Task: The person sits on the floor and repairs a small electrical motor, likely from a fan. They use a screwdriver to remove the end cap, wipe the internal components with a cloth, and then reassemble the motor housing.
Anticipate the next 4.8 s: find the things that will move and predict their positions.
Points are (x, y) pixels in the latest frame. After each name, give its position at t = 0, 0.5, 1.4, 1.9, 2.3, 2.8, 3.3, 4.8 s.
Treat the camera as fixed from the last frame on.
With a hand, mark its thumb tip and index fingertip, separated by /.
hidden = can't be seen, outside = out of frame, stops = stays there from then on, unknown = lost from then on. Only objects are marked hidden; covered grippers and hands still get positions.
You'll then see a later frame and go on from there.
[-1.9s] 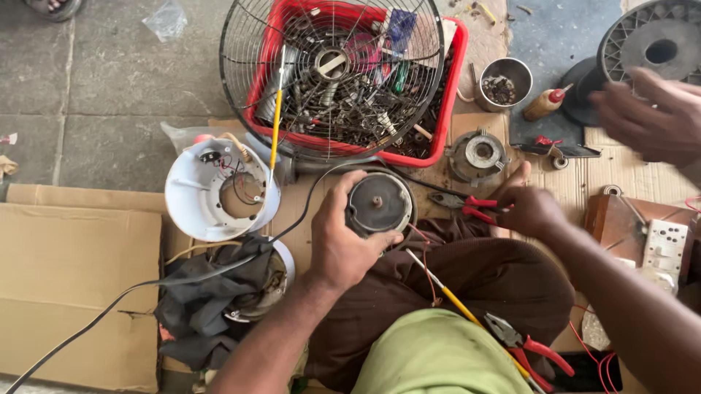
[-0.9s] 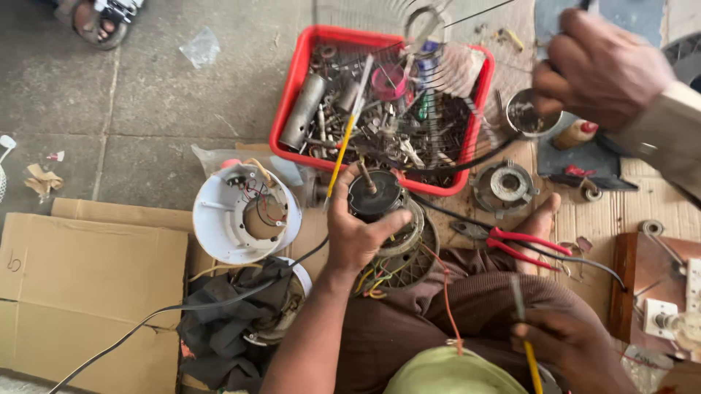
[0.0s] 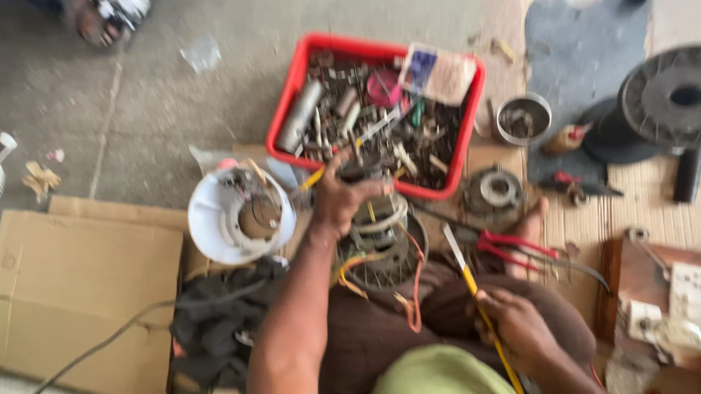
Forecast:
motor stator housing with wires: (373, 208) (377, 213) (376, 208) (377, 214) (380, 211) (380, 213) (382, 214) (388, 209)
motor rotor with black end disc: (364, 173) (374, 178) (369, 176) (382, 182) (388, 178) (389, 181) (390, 181) (400, 180)
yellow-handled screwdriver: (484, 314) (501, 263) (655, 237) (501, 248) (477, 222) (457, 215) (455, 211) (449, 210)
left hand: (386, 191)/(371, 158) (391, 204)/(380, 159) (382, 168)/(371, 159) (386, 152)/(388, 173) (389, 151)/(391, 172) (386, 152)/(397, 161) (387, 154)/(397, 173) (400, 151)/(407, 175)
right hand: (480, 281)/(468, 286) (501, 291)/(496, 269) (645, 263)/(652, 233) (505, 277)/(495, 252) (479, 257)/(472, 235) (474, 255)/(466, 235) (474, 255)/(467, 236) (469, 271)/(463, 254)

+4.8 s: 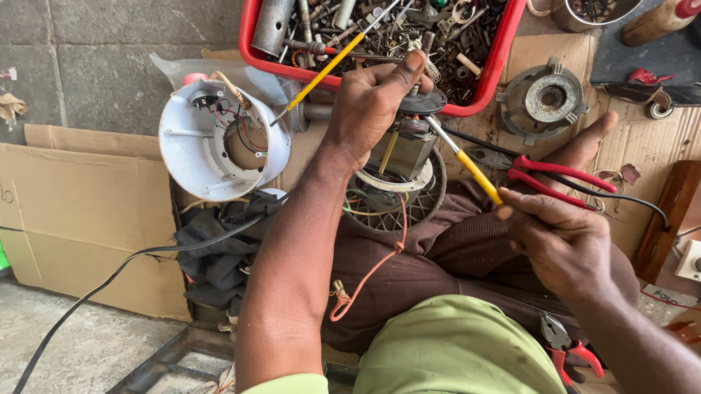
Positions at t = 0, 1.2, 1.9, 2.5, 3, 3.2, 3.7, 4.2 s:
motor stator housing with wires: (399, 150) (402, 152) (396, 164) (382, 173) (385, 186) (380, 191) (394, 195) (396, 200)
motor rotor with black end disc: (416, 104) (416, 104) (413, 116) (385, 127) (379, 152) (370, 165) (389, 185) (395, 197)
yellow-handled screwdriver: (487, 186) (496, 183) (484, 195) (517, 200) (549, 220) (547, 226) (584, 225) (600, 236)
left hand: (416, 58)/(428, 92) (412, 58)/(427, 93) (410, 76)/(424, 106) (411, 172)/(384, 103) (407, 193)/(358, 103) (414, 188)/(344, 118) (428, 217)/(368, 152) (426, 228)/(356, 148)
right hand: (508, 218)/(503, 195) (520, 207)/(515, 191) (502, 221)/(498, 200) (545, 224)/(534, 201) (565, 249)/(555, 219) (562, 252)/(551, 223) (598, 258)/(592, 223) (613, 277)/(610, 244)

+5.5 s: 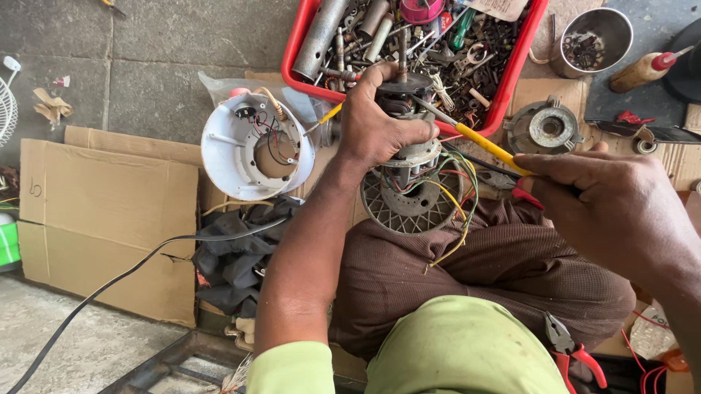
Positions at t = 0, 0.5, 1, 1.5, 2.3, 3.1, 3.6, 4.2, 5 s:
motor stator housing with wires: (406, 137) (402, 137) (405, 134) (402, 138) (399, 136) (398, 136) (398, 164) (410, 160) (434, 156)
motor rotor with black end disc: (403, 88) (396, 87) (392, 89) (390, 93) (387, 90) (384, 87) (382, 119) (416, 110) (462, 134)
yellow-handled screwdriver: (499, 153) (479, 150) (468, 150) (461, 156) (452, 157) (449, 159) (446, 191) (497, 310) (497, 310)
left hand: (432, 128)/(407, 74) (428, 129)/(401, 75) (430, 123)/(390, 78) (425, 125)/(388, 81) (420, 124)/(387, 77) (415, 123)/(381, 73) (412, 156)/(378, 106) (444, 162)/(414, 93) (467, 185)/(421, 77)
right hand: (538, 182)/(526, 158) (519, 189)/(509, 166) (506, 186)/(498, 164) (493, 194)/(490, 172) (485, 195)/(484, 174) (475, 195)/(476, 175) (473, 222)/(468, 196) (550, 324)/(546, 304) (476, 177)/(444, 71)

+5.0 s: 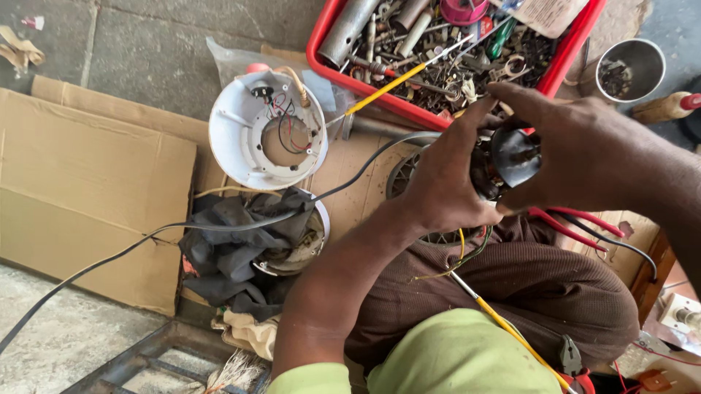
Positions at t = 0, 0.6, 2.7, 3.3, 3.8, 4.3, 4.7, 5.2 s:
motor stator housing with wires: (482, 175) (485, 175) (423, 168) (422, 163) (415, 169) (432, 156) (449, 164) (465, 187)
motor rotor with black end disc: (513, 156) (525, 159) hidden hidden (699, 262) outside (695, 246) (662, 233)
left hand: (508, 207)/(488, 95) (508, 214)/(497, 105) (431, 194)/(392, 103) (429, 188)/(392, 99) (428, 198)/(390, 112) (452, 173)/(395, 95) (472, 180)/(413, 102) (479, 224)/(455, 135)
right hand: (520, 201)/(499, 90) (547, 200)/(512, 114) unknown

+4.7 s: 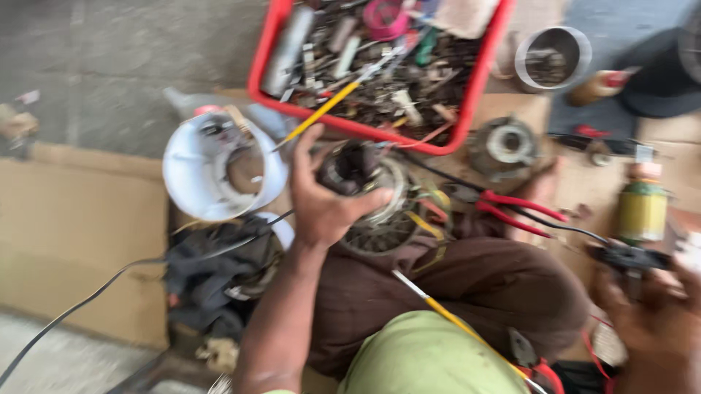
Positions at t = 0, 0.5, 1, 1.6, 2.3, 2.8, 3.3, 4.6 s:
motor stator housing with wires: (361, 181) (379, 201) (382, 212) (368, 205) (369, 200) (368, 202) (361, 204) (356, 210)
motor rotor with black end disc: (641, 221) (597, 215) (621, 214) (616, 230) (598, 202) (564, 210) stops
left hand: (384, 194)/(319, 126) (402, 235)/(356, 154) (408, 237)/(370, 172) (393, 239)/(350, 159) (343, 204)/(326, 170) (343, 203)/(329, 176) (336, 207)/(328, 183) (357, 231)/(328, 195)
right hand: (668, 268)/(630, 248) (645, 250)/(573, 238) (644, 258)/(602, 229) (627, 210)/(603, 198) (604, 213)/(592, 225) (448, 223)/(444, 211) (357, 213)/(361, 201) (388, 222)/(375, 207)

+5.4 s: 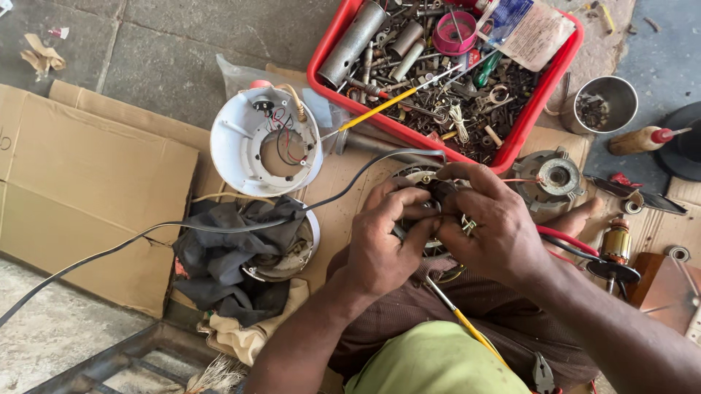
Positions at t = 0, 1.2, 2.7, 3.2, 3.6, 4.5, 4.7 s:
motor stator housing with wires: (434, 214) (429, 205) (424, 202) (433, 201) (431, 196) (423, 194) (424, 195)
left hand: (432, 219)/(427, 194) (433, 227)/(414, 187) (445, 243)/(404, 163) (446, 237)/(409, 161) (449, 234)/(415, 165) (445, 230)/(411, 155) (444, 231)/(413, 156)
right hand: (449, 227)/(450, 211) (496, 209)/(490, 191) (433, 201)/(436, 185) (435, 198)/(439, 182) (438, 195)/(444, 180) (438, 181)/(442, 164) (438, 182)/(446, 164)

